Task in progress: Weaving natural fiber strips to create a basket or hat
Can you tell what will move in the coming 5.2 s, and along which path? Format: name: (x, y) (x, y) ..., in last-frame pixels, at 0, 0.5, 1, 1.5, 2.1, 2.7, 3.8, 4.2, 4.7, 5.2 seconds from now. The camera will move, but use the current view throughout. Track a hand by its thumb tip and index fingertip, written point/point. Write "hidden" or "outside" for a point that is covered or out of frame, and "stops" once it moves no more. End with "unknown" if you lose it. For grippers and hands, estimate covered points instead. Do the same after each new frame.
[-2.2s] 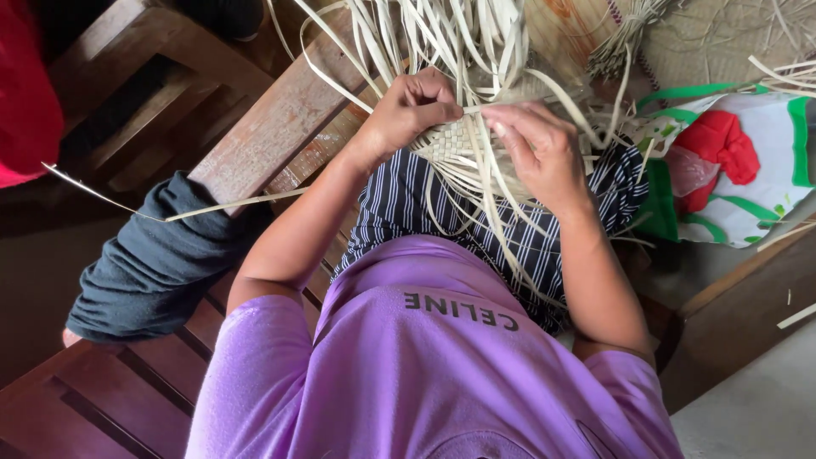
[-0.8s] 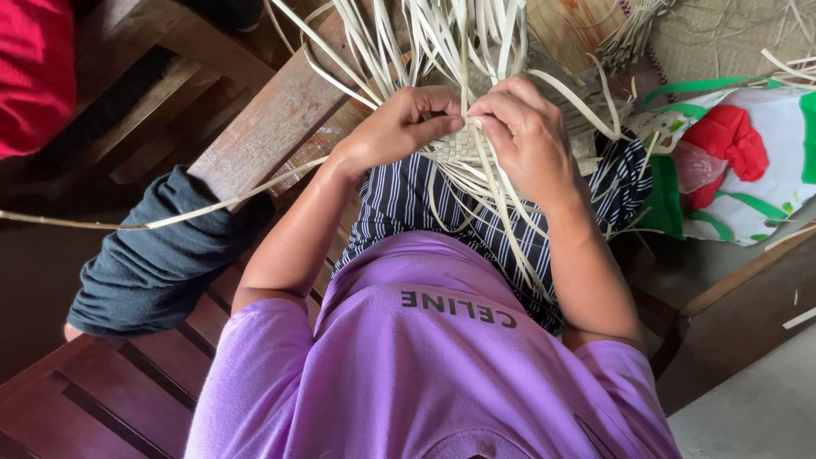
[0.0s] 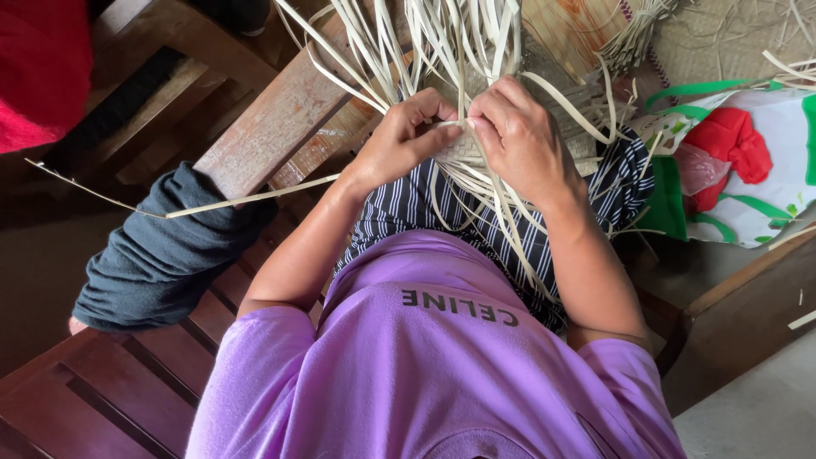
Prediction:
left hand: (460, 130)/(455, 129) (464, 161)/(458, 140) (462, 165)/(433, 150) (446, 136)/(450, 137) (445, 127)/(446, 134) (458, 126)/(453, 133) (454, 119)/(447, 126) (465, 120)/(457, 127) (468, 135)/(445, 155) (456, 126)/(448, 147)
right hand: (473, 118)/(474, 119) (461, 101)/(470, 112) (457, 105)/(453, 99) (458, 123)/(460, 131) (450, 150)/(446, 150) (466, 149)/(465, 129) (467, 111)/(461, 111) (452, 109)/(465, 121) (456, 104)/(452, 111) (452, 157)/(451, 157)

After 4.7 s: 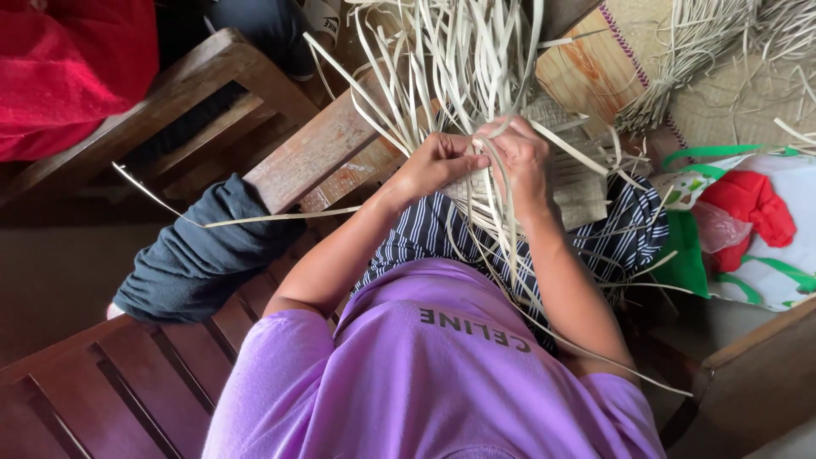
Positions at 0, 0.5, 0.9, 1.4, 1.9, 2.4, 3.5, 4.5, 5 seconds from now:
left hand: (489, 164)/(467, 180) (479, 156)/(471, 173) (481, 165)/(479, 170) (488, 158)/(478, 170) (490, 169)/(482, 168) (477, 151)/(477, 153) (492, 162)/(477, 173) (487, 166)/(484, 178) (481, 163)/(476, 179)
right hand: (480, 139)/(476, 144) (473, 184)/(472, 184) (492, 178)/(486, 162) (492, 171)/(484, 170) (492, 152)/(489, 154) (492, 140)/(491, 138) (487, 137)/(486, 139) (498, 147)/(491, 153) (486, 149)/(484, 148)

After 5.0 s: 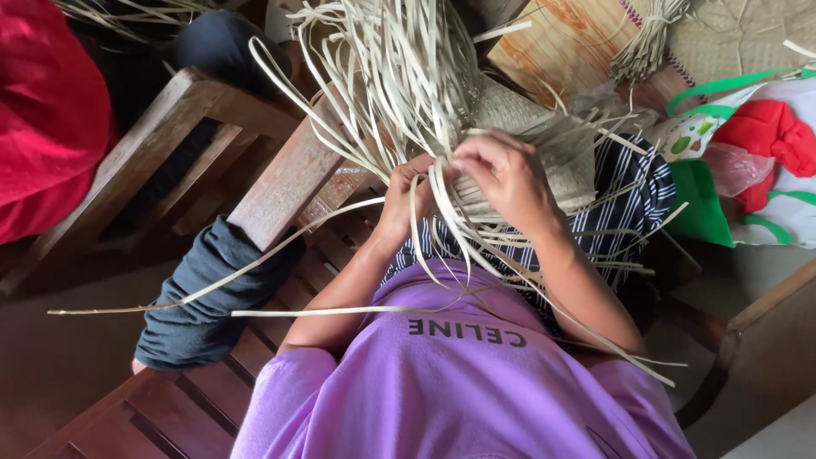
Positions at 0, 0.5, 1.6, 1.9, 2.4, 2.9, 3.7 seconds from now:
partly woven straw basket with loose strips: (487, 148) (490, 135) (561, 138) (532, 134) (514, 129) (498, 142) (498, 133)
left hand: (454, 171)/(451, 189) (456, 157)/(455, 165) (493, 123)/(495, 130) (519, 127)/(508, 136) (493, 117)/(476, 117) outside (507, 142)/(476, 157)
right hand: (455, 158)/(453, 158) (468, 131)/(464, 138) outside outside (481, 210)/(508, 147) (488, 208)/(503, 207) (499, 136)/(490, 128)

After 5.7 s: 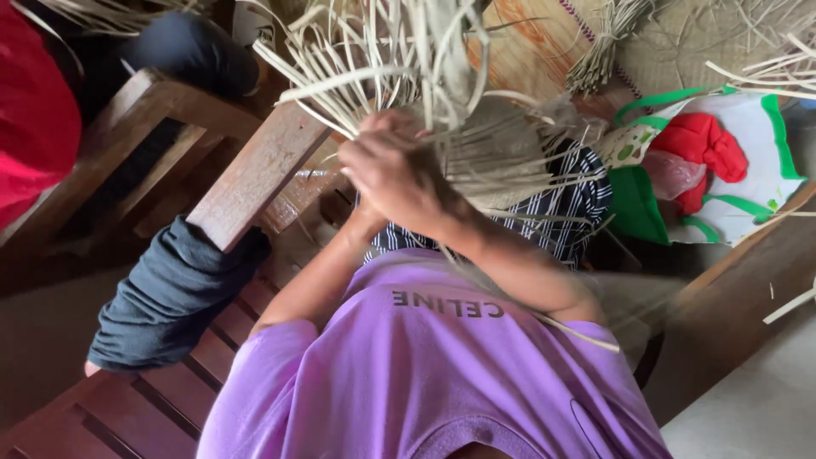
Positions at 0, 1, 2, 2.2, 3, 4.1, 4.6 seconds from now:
partly woven straw basket with loose strips: (465, 143) (441, 156) (430, 150) (430, 149) (444, 159) (454, 145) (432, 150)
left hand: (370, 152)/(375, 144) (409, 183)/(397, 165) (424, 169)/(418, 160) (427, 163)/(418, 163) (480, 150)/(478, 134) (400, 162)/(405, 164) (397, 164)/(398, 165)
right hand: (363, 153)/(360, 150) (399, 176)/(392, 164) (419, 161)/(425, 154) (417, 159)/(419, 146) (424, 225)/(496, 154) (488, 180)/(525, 136) (484, 234)/(478, 217)

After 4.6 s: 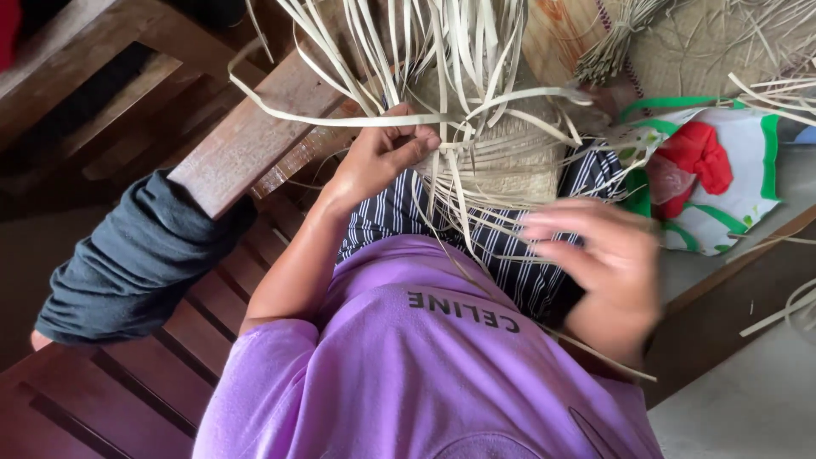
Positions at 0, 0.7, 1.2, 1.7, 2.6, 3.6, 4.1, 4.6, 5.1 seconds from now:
partly woven straw basket with loose strips: (482, 134) (467, 146) (454, 138) (459, 140) (469, 146) (452, 139) (451, 135) (464, 141) (460, 139)
left hand: (439, 144)/(439, 145) (435, 182)/(438, 171) (421, 164)/(429, 151) (431, 174)/(436, 158) (415, 140)/(412, 154) (404, 139)/(406, 157) (423, 177)/(431, 147) (446, 188)/(446, 166) (434, 190)/(434, 166)
right hand: (536, 238)/(533, 220) (458, 185)/(449, 174) (455, 160)/(439, 150) (437, 156)/(436, 150) (571, 112)/(573, 109) (440, 145)/(444, 141) (458, 148)/(456, 149) (459, 145)/(446, 151) (453, 147)/(443, 149)

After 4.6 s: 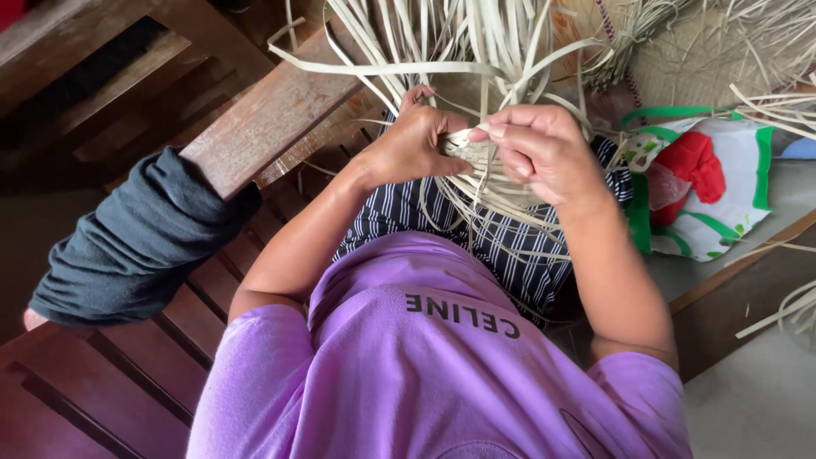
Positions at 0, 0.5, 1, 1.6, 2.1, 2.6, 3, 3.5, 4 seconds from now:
partly woven straw basket with loose strips: (491, 125) (488, 123) (490, 126) (492, 128) (491, 132) (490, 132) (503, 127) (525, 124) (535, 121)
left hand: (467, 174)/(467, 152) (457, 175)/(458, 150) (467, 140)/(459, 142) (459, 132)/(452, 155) (467, 173)/(425, 152) (455, 181)/(417, 158) (460, 149)/(457, 143) (463, 166)/(457, 157) (461, 162)/(457, 156)
right hand: (491, 127)/(476, 133) (482, 130)/(472, 132) (490, 123)/(503, 134) (473, 133)/(463, 119) (453, 93)/(462, 106) (448, 87)/(454, 102) (477, 142)/(479, 136) (468, 159)/(470, 152) (468, 148)/(475, 156)

